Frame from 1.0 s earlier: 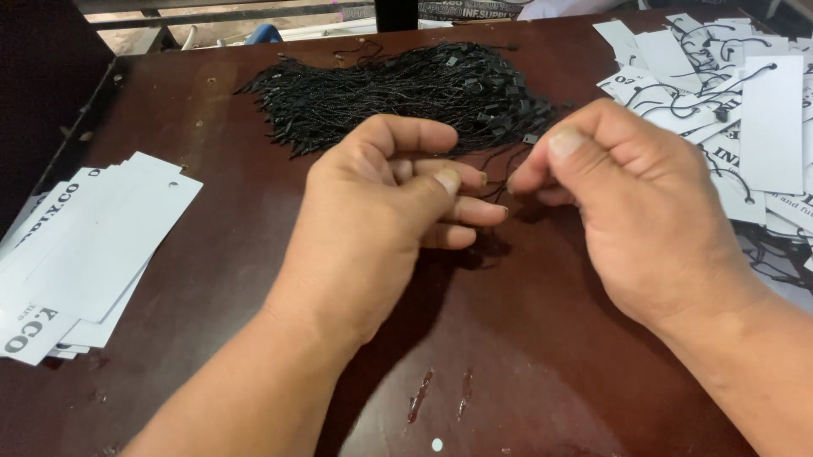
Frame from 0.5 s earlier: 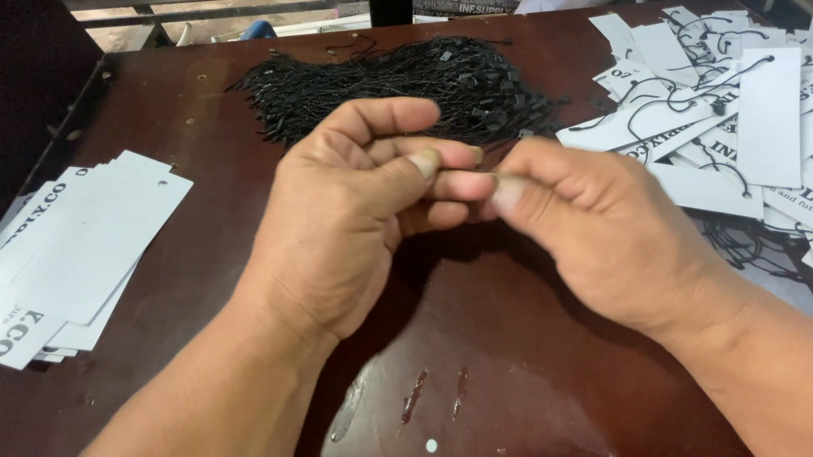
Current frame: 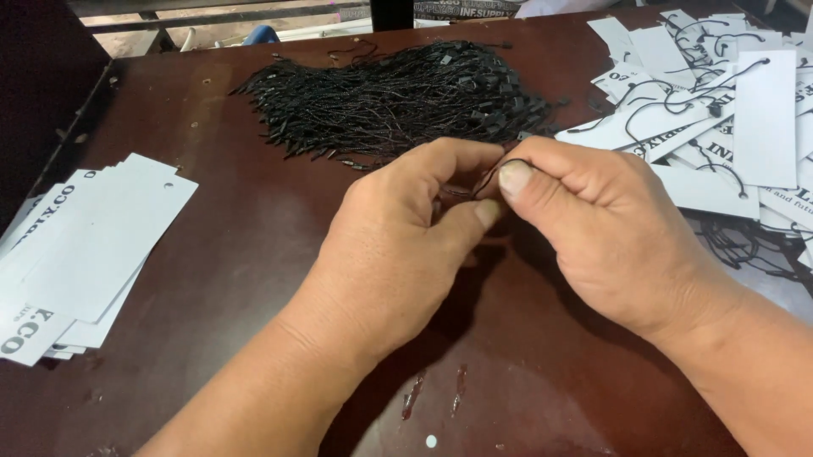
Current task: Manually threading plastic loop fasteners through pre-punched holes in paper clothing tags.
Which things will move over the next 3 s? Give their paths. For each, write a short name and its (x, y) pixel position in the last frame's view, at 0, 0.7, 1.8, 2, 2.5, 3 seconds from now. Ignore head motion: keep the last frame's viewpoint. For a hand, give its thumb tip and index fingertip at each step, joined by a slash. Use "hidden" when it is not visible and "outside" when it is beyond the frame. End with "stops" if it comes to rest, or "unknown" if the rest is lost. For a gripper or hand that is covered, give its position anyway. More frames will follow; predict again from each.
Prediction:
black string loop fastener: (489, 175) (503, 161) (479, 194) (480, 194) (469, 196) (464, 199)
left hand: (498, 205)/(509, 165) (465, 179)/(461, 201) (464, 185)/(455, 226) (461, 186)/(454, 224) (341, 132)/(339, 144) (150, 223)/(89, 210)
right hand: (506, 174)/(509, 227) (557, 145)/(525, 183) (481, 204)/(489, 202) (483, 201)/(493, 207) (506, 188)/(510, 204) (504, 195)/(508, 210)

